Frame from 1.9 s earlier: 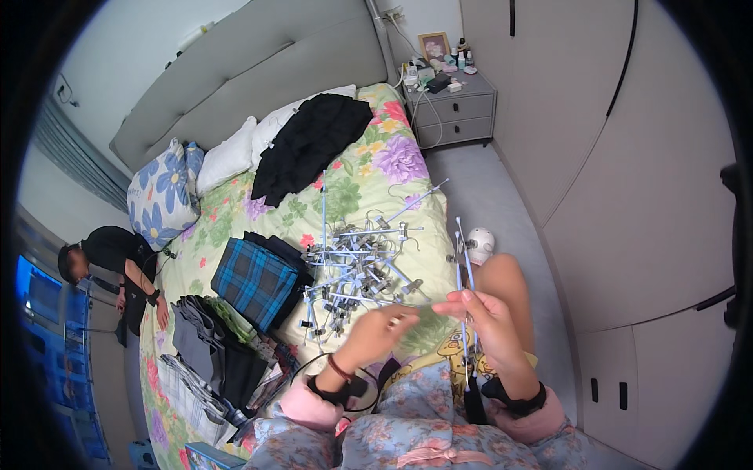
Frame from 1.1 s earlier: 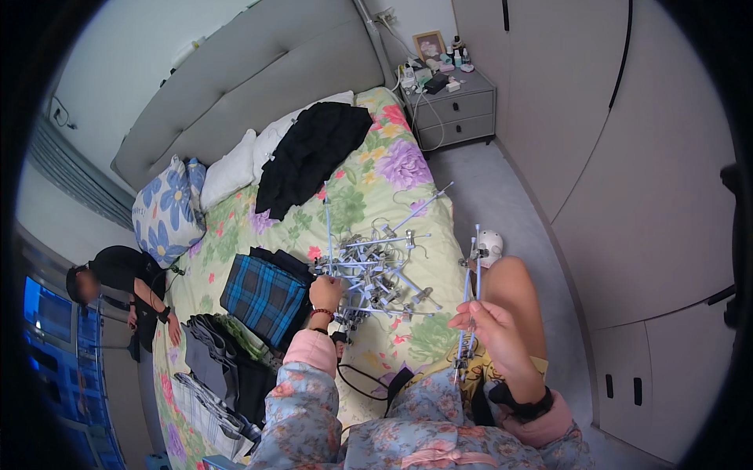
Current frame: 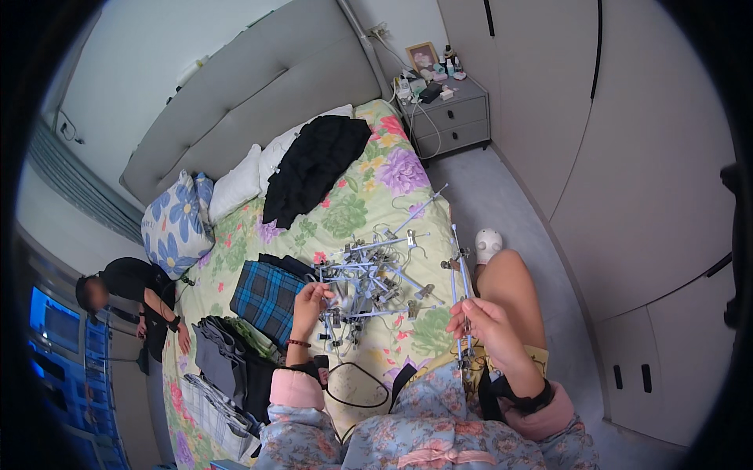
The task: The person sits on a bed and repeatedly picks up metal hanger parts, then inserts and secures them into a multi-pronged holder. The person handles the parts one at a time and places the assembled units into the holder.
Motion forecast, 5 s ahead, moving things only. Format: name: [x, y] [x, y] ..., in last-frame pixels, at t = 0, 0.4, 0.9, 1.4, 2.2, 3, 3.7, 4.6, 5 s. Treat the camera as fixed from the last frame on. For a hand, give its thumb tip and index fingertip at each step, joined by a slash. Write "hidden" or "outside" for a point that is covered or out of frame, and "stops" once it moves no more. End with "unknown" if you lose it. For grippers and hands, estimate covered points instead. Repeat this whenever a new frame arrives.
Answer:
bunch of blue clip hangers: [462, 301] [469, 298] [458, 283] [483, 288] [477, 294] [447, 309] [465, 310] stops
blue clip hanger: [321, 294] [303, 310] [382, 303] [467, 302] [457, 301] [435, 307] hidden hidden hidden
blue clip hanger: [376, 314] [376, 314] [376, 314] [376, 314] [376, 314] [376, 314] [376, 309] [361, 287] [376, 324]
left hand: [319, 286]/[326, 289] [283, 307]/[289, 307] [356, 301]/[363, 299] [439, 324]/[446, 314] [436, 322]/[445, 316] [429, 317]/[429, 309] [349, 310]/[346, 310] [336, 288]/[333, 289] [350, 330]/[345, 330]
right hand: [467, 301]/[450, 314] [468, 301]/[452, 312] [453, 307]/[430, 311] [466, 301]/[446, 303] [461, 305]/[443, 312] [453, 313]/[436, 319] [466, 307]/[449, 313] stops

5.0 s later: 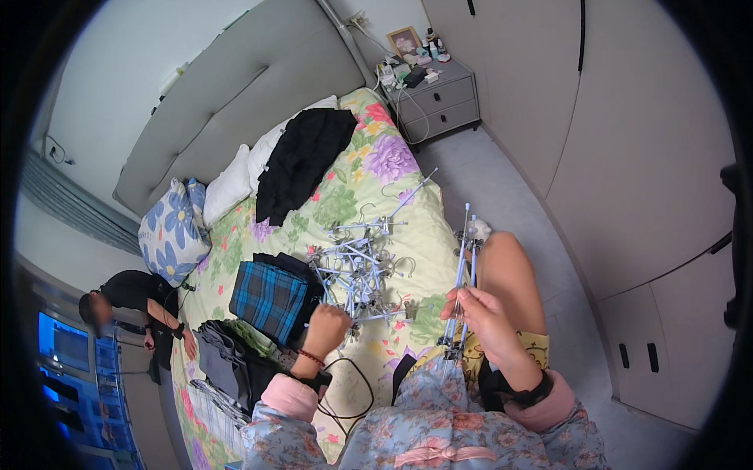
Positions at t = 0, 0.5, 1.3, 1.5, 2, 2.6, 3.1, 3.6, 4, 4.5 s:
blue clip hanger: hidden [342, 260] [298, 237] [294, 249] [340, 289] [403, 304] [403, 301] [421, 318] [425, 305] [439, 320]
left hand: [347, 323]/[342, 324] [353, 274]/[346, 258] [295, 224]/[293, 222] [292, 221]/[293, 220] [347, 271]/[349, 280] [394, 271]/[408, 271] [388, 269]/[400, 270] [428, 352]/[433, 349] [415, 350]/[426, 344] [439, 324]/[449, 315]
right hand: [463, 291]/[447, 299] [464, 293]/[449, 300] [465, 288]/[450, 295] [466, 290]/[451, 296] [466, 294]/[450, 302] [449, 305]/[432, 314] [458, 296]/[438, 302] [463, 294]/[440, 301] [455, 300]/[430, 306] [443, 313]/[425, 314]

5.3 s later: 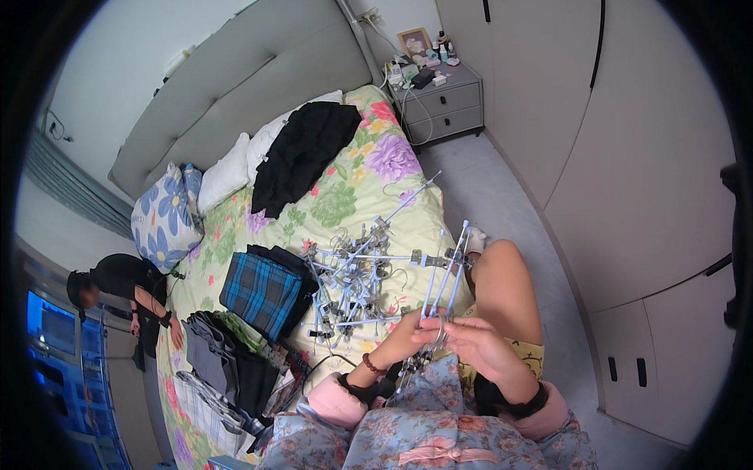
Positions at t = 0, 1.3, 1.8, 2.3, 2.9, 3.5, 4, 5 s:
bunch of blue clip hangers: [435, 308] [454, 303] [459, 300] [474, 292] [478, 296] [471, 299] [473, 303] [456, 309]
blue clip hanger: hidden [346, 247] [332, 233] [427, 289] [445, 314] [424, 306] [392, 297] [431, 320]
left hand: [438, 330]/[444, 313] [334, 262]/[328, 265] [326, 248]/[320, 255] [406, 322]/[396, 324] [423, 330]/[427, 328] [422, 305]/[430, 306] [397, 301]/[388, 300] [397, 311]/[397, 294]
right hand: [452, 320]/[422, 327] [451, 312]/[432, 323] [452, 312]/[432, 322] [466, 298]/[439, 297] [466, 299]/[439, 304] [457, 313]/[429, 320] [467, 303]/[436, 304] [447, 312]/[425, 316]

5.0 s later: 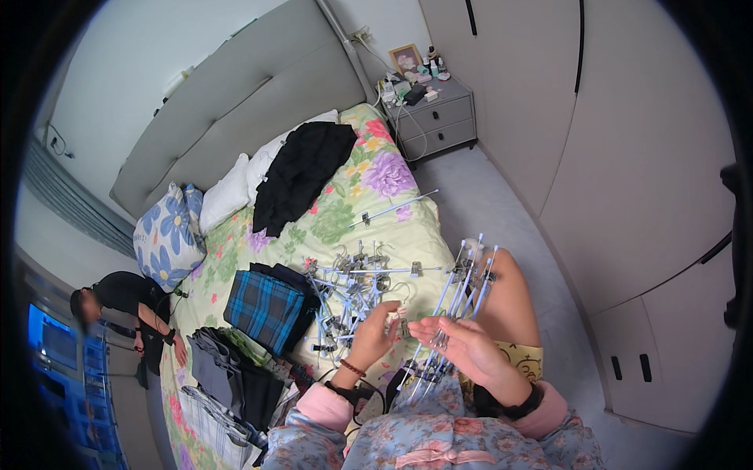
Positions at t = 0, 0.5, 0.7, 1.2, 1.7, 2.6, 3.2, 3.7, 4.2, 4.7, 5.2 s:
blue clip hanger: [386, 270] [386, 270] [384, 271] [380, 253] [374, 261] [420, 322] [437, 325] hidden hidden hidden hidden
left hand: [397, 322]/[397, 305] [361, 290]/[357, 276] [374, 276]/[371, 267] [367, 263]/[364, 262] [375, 271]/[372, 269] [409, 304]/[410, 302] [403, 302]/[417, 295] [377, 313]/[376, 293] [375, 330]/[371, 311] [376, 312]/[375, 295] [370, 278]/[371, 276]
right hand: [444, 318]/[423, 323] [438, 325]/[416, 330] [441, 325]/[421, 330] [441, 325]/[419, 331] [444, 323]/[419, 326] [453, 313]/[418, 321] [452, 314]/[413, 320] [455, 311]/[412, 318] [460, 310]/[417, 319] stops

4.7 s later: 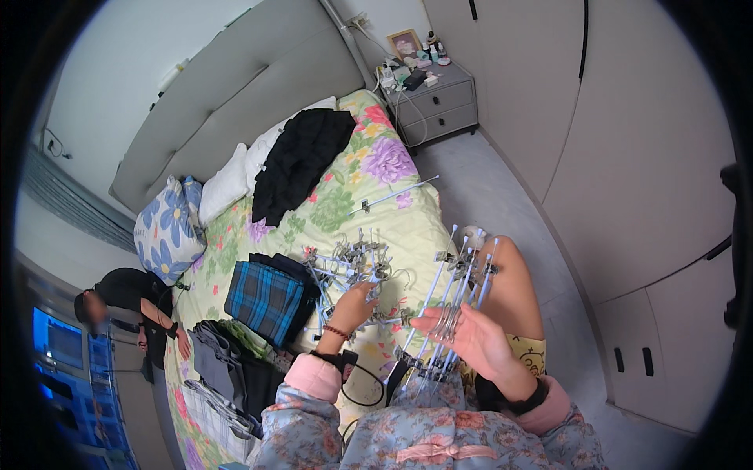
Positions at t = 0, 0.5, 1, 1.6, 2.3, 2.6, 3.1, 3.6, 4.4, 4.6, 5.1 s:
blue clip hanger: [376, 321] [376, 321] [386, 287] [389, 300] stops
blue clip hanger: hidden [361, 262] [363, 244] [342, 261] [387, 290] [346, 288] [402, 310] [417, 311] hidden hidden hidden
left hand: [377, 301]/[375, 284] [370, 266]/[371, 265] [363, 268]/[361, 266] [342, 247]/[341, 253] [368, 282]/[363, 279] [340, 282]/[349, 272] [385, 312]/[411, 298] [409, 306]/[427, 292] [428, 342]/[438, 304] [429, 343]/[437, 304] [445, 346]/[457, 316]
right hand: [465, 301]/[424, 312] [464, 304]/[425, 312] [458, 308]/[422, 314] stops

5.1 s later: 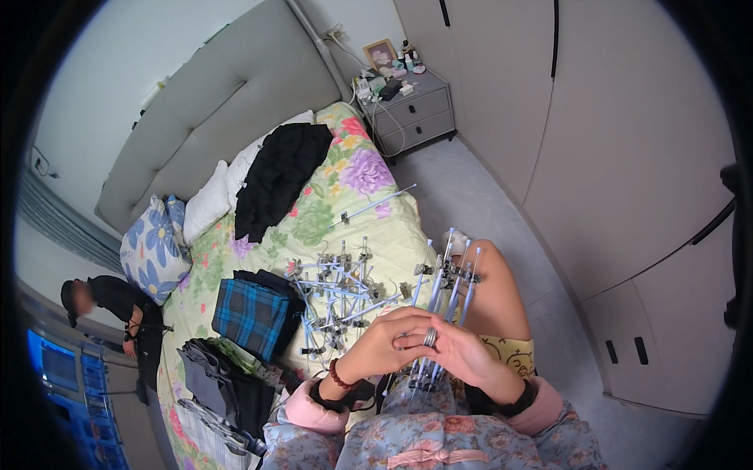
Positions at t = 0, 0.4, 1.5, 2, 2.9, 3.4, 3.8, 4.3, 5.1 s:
blue clip hanger: [371, 308] [371, 308] [373, 304] [378, 309] [392, 324] [392, 324] [392, 324] [392, 324] hidden
blue clip hanger: hidden hidden hidden [334, 272] [365, 323] [377, 329] [345, 297] [372, 319] [399, 316]
left hand: [429, 352]/[438, 322] [418, 354]/[424, 318] [364, 313]/[359, 310] [328, 280]/[324, 284] [351, 329]/[357, 335] [359, 340]/[356, 340] [335, 323]/[332, 324] [368, 332]/[368, 327] [397, 319]/[393, 318]
right hand: [434, 316]/[401, 325] [419, 326]/[394, 336] [435, 322]/[412, 331] [446, 319]/[425, 327] [453, 317]/[432, 324] stops

